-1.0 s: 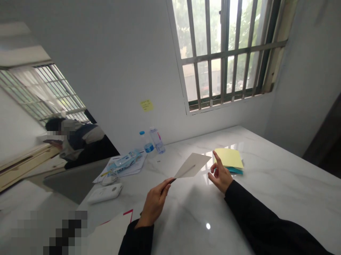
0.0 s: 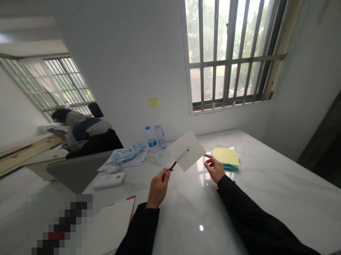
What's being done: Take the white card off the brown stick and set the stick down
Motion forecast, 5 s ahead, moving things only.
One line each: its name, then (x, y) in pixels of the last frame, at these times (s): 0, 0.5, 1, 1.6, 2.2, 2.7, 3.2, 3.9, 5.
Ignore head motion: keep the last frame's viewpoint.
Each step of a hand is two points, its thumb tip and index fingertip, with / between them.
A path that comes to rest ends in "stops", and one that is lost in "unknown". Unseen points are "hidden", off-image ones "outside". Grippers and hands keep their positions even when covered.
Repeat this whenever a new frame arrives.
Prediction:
brown stick: (169, 171) (172, 177) (175, 176) (177, 176) (175, 178) (175, 182) (175, 181) (164, 174) (177, 179)
white card: (187, 150) (192, 159) (190, 168) (194, 159) (195, 162) (197, 164) (199, 173) (172, 144) (199, 164)
left hand: (171, 172)/(173, 171) (172, 178)/(175, 176) (174, 179)/(177, 175) (176, 178)/(178, 176) (176, 179)/(177, 177) (178, 182)/(181, 178) (177, 182)/(180, 179) (165, 172)/(170, 169) (179, 180)/(181, 178)
right hand: (205, 164)/(204, 157) (207, 170)/(210, 154) (206, 171)/(207, 154) (199, 180)/(197, 162) (196, 190)/(186, 179) (205, 174)/(199, 155) (209, 169)/(205, 155) (203, 180)/(197, 173) (205, 166)/(209, 171)

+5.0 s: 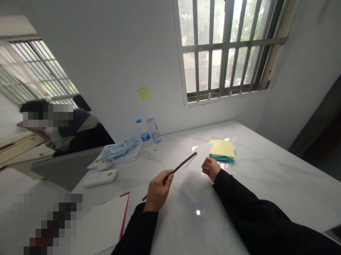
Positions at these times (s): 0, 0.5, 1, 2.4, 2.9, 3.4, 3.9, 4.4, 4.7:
brown stick: (170, 174) (174, 176) (176, 176) (188, 167) (169, 166) (161, 167) (119, 240) (123, 217) (130, 217)
white card: (193, 157) (199, 159) (197, 159) (195, 169) (162, 161) (162, 161) (166, 161) (183, 161) (195, 156)
left hand: (173, 175)/(175, 173) (176, 177)/(179, 174) (180, 175)/(183, 172) (190, 166)/(192, 167) (175, 163)/(175, 163) (167, 170)/(163, 169) (166, 172)/(162, 169) (176, 168)/(174, 171) (179, 168)/(178, 168)
right hand: (200, 159)/(203, 164) (199, 162)/(205, 164) (198, 160)/(196, 164) (192, 170)/(195, 174) (197, 167)/(198, 169) (196, 169)/(195, 171) (197, 171)/(195, 173) (197, 171)/(197, 157) (202, 162)/(209, 164)

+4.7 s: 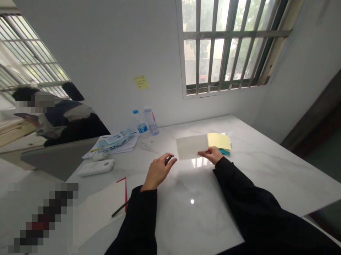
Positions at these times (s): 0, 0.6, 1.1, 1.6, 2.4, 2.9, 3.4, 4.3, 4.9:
brown stick: (127, 203) (136, 199) (177, 149) (159, 167) (166, 186) (163, 197) (172, 203) (177, 200) (177, 200)
white card: (192, 147) (211, 138) stops
white card: (100, 210) (100, 210) (100, 210) (100, 210) (100, 210) (100, 210) (100, 210) (100, 210) (87, 207)
left hand: (176, 158)/(174, 159) (177, 164)/(178, 162) (173, 151)/(179, 150) (136, 149)/(142, 152) (164, 156)/(159, 151) (172, 155)/(169, 153) (169, 161)/(167, 158) (110, 214)/(106, 202) (83, 216)/(79, 205)
right hand: (198, 153)/(205, 155) (226, 139)/(226, 137) (192, 167)/(187, 165) (191, 169)/(186, 164) (246, 252)/(240, 247) (240, 209)/(234, 202) (197, 168)/(196, 167) (191, 157)/(193, 159) (191, 158)/(191, 157)

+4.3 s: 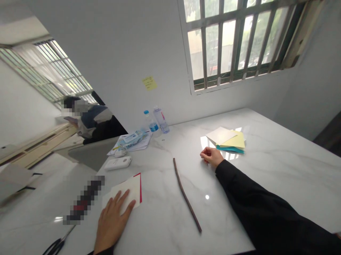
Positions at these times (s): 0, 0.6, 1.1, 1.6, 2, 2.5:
white card: (124, 193) (109, 197) (166, 151) (176, 152) (179, 159) (181, 159)
left hand: (129, 203)/(126, 192) (107, 204)/(104, 195) (167, 153)/(162, 150) (172, 153)/(170, 151) (172, 156)/(172, 155) (173, 157)/(172, 154)
right hand: (200, 155)/(202, 156) (200, 155)/(200, 155) (200, 156)/(200, 156) (199, 152)/(199, 152) (194, 154)/(194, 155) (193, 156)/(195, 161)

